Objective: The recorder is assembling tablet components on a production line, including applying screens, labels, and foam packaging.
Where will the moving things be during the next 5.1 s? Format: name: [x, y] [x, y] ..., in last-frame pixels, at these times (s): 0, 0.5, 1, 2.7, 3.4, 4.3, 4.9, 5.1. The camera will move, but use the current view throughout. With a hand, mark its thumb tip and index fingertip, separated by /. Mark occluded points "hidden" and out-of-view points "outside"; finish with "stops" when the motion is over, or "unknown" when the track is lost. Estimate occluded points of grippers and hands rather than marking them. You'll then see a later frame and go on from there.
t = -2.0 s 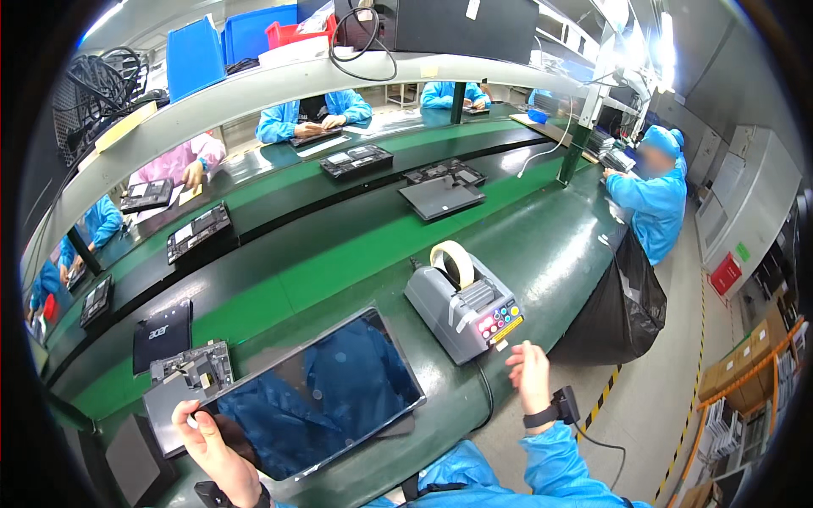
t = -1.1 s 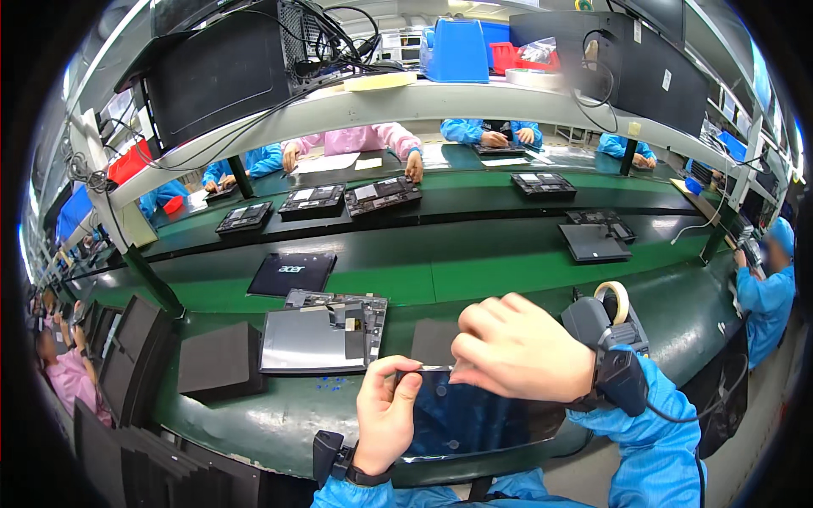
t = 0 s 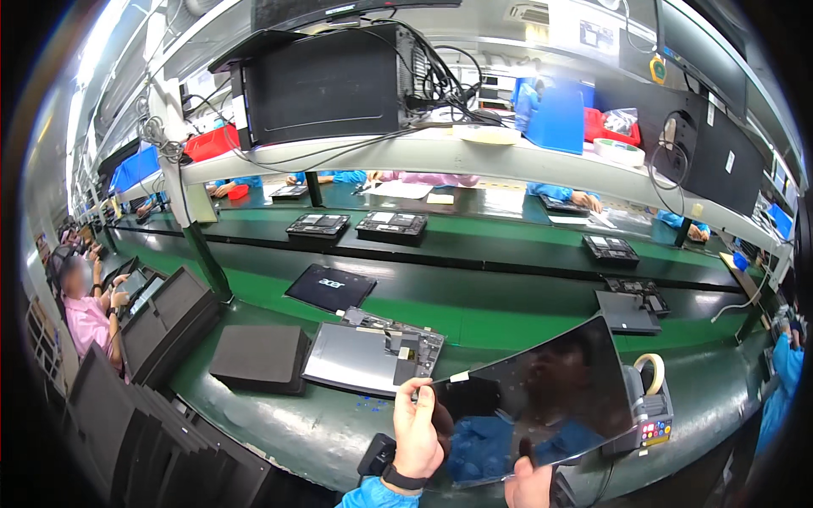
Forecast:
black Acer tablet: [527, 406] [549, 399] [532, 433] [536, 445] [464, 358] [382, 283] stops
tablet with silver-backed screen panel: [630, 309] [630, 309] [630, 309] [630, 309] [630, 309] [630, 309] [540, 309] [538, 308]
small piece of beige tape: [459, 377] [461, 413] [465, 486] hidden hidden hidden hidden hidden
small piece of beige tape: hidden hidden hidden [571, 404] [522, 314] [449, 297] stops
left hand: [426, 387]/[424, 381] [438, 440]/[439, 429] [469, 407]/[480, 403] [482, 422]/[491, 414] [367, 391]/[384, 380] [372, 449]/[381, 448] [362, 458]/[368, 456] [361, 456]/[366, 453]
right hand: [507, 466]/[505, 456] [552, 430]/[550, 414] [624, 445]/[620, 450] [578, 408]/[578, 405] [515, 331]/[496, 335] [529, 241]/[531, 246] [590, 297]/[606, 306] [589, 291]/[599, 305]

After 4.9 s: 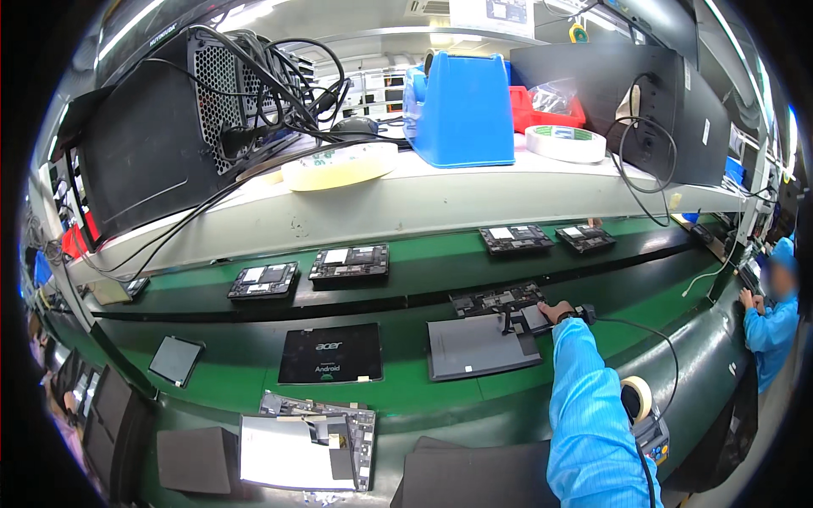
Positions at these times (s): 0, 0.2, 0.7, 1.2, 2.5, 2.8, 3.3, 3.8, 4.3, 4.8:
tablet with silver-backed screen panel: [485, 339] [482, 338] [463, 319] [429, 350] outside outside outside stops
left hand: outside outside outside outside outside [403, 483]/[398, 480] [415, 482]/[398, 497] [423, 483]/[403, 493] [431, 500]/[421, 495] [346, 492]/[340, 490]
right hand: [540, 303]/[561, 306] [537, 296]/[552, 305] [529, 292]/[529, 303] [536, 292]/[530, 310] [538, 504]/[523, 493] [537, 504]/[524, 493] outside/[523, 500] outside/[523, 502] outside/[512, 498] [540, 507]/[528, 490]

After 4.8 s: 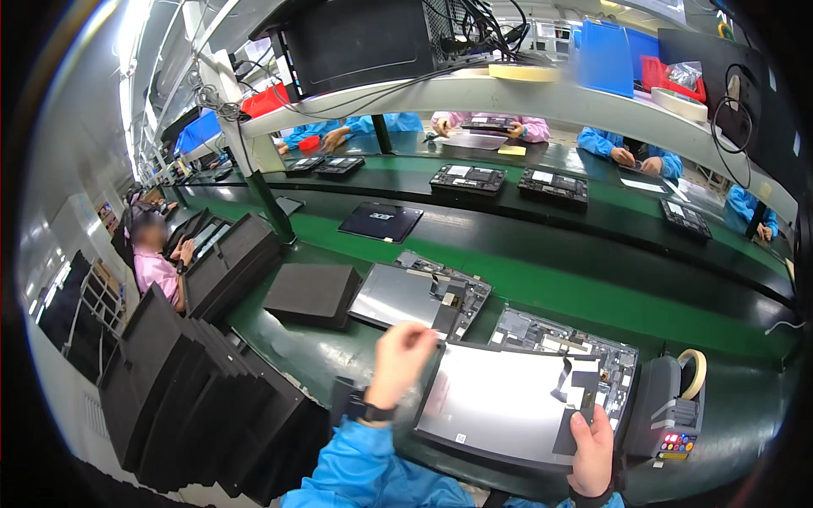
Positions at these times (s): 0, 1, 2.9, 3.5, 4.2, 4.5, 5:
tablet with silver-backed screen panel: [508, 401] [472, 387] [553, 381] [561, 376] [550, 385] [562, 390] [544, 381]
left hand: [432, 339]/[428, 337] [370, 369]/[387, 357] [486, 368]/[471, 373] [494, 363]/[469, 372] [487, 341]/[492, 336] [484, 343]/[481, 323] [459, 343]/[453, 318]
right hand: [575, 418]/[573, 399] [559, 411]/[545, 400] [620, 398]/[637, 401] [633, 383]/[639, 399] [635, 382]/[633, 393] [676, 408]/[666, 412] [658, 463]/[646, 464]

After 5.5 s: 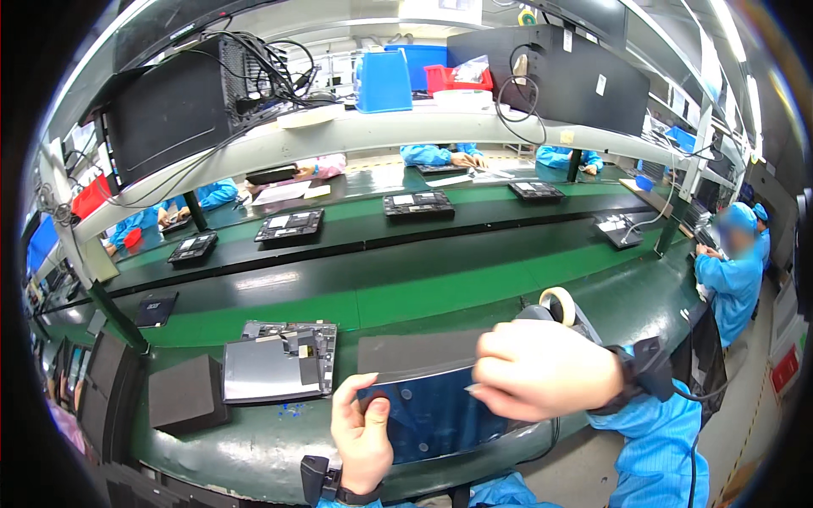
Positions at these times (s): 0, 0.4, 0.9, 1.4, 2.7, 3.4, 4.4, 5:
tablet with silver-backed screen panel: [438, 413] [429, 418] [426, 418] [433, 377] [381, 452] [404, 460] stops
small piece of beige tape: [473, 387] [423, 367] [400, 375] [359, 353] hidden hidden hidden hidden
small piece of beige tape: hidden hidden hidden hidden hidden [478, 405] [434, 410] [442, 390]
left hand: [384, 399]/[367, 376] [384, 399]/[368, 374] [385, 398]/[369, 374] [333, 383]/[319, 365] [335, 449]/[345, 440] [359, 456]/[358, 439] [370, 458]/[369, 445] [366, 458]/[370, 446]
right hand: [487, 393]/[503, 378] [441, 384]/[445, 360] [426, 384]/[427, 373] [451, 487]/[447, 468] [596, 371]/[578, 385] [484, 403]/[490, 408] [432, 415]/[451, 415] [432, 406]/[454, 395]

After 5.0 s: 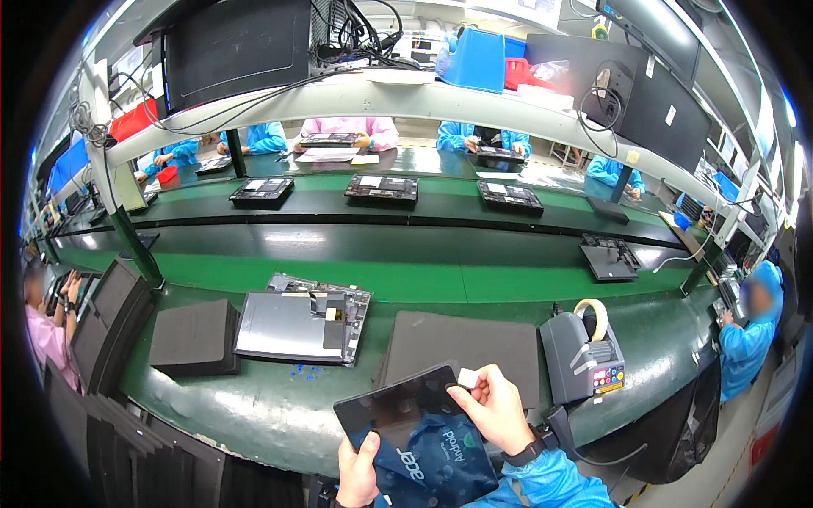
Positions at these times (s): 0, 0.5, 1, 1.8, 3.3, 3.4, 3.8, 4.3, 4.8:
tablet with silver-backed screen panel: [417, 442] [417, 443] [412, 443] [410, 441] [486, 254] [499, 256] [400, 263] stops
stack of black foam sheets: [464, 349] [464, 349] [464, 349] [464, 349] [464, 349] [464, 349] [464, 349] [467, 364] [480, 372]
left hand: [376, 435]/[381, 423] [379, 438]/[379, 425] [372, 438]/[375, 423] [371, 437]/[371, 419] [344, 428]/[351, 418] [348, 425]/[356, 415] [390, 379]/[372, 356] [401, 354]/[381, 351] [394, 422]/[364, 369]
right hand: [454, 392]/[478, 385] [461, 391]/[478, 392] [459, 390]/[462, 392] [464, 394]/[470, 384] [488, 247]/[488, 252] [498, 246]/[497, 251] [459, 275]/[460, 275] [529, 372]/[511, 376] [544, 405]/[544, 357]

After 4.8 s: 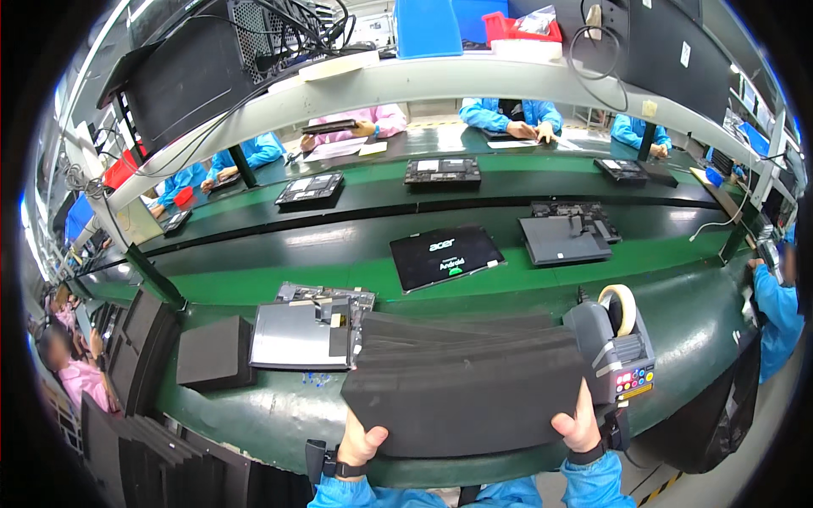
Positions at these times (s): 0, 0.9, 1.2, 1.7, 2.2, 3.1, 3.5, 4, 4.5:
stack of black foam sheets: [467, 391] [457, 390] [378, 430] [185, 368] [178, 351] [154, 328] [176, 339] [171, 334] [173, 329]
left hand: [391, 433]/[368, 376] [394, 389]/[378, 366] [318, 435]/[308, 394] [152, 405]/[157, 381] [157, 394]/[163, 372] [180, 411]/[175, 401] [207, 378]/[216, 375] [203, 372]/[212, 369] [208, 373]/[212, 370]
right hand: [551, 421]/[561, 358] [540, 377]/[533, 363] [506, 400]/[482, 384] [236, 315]/[232, 327] [207, 305]/[210, 317] [203, 303]/[217, 314] [235, 333]/[249, 337] [232, 342]/[242, 324] [235, 330]/[237, 319]

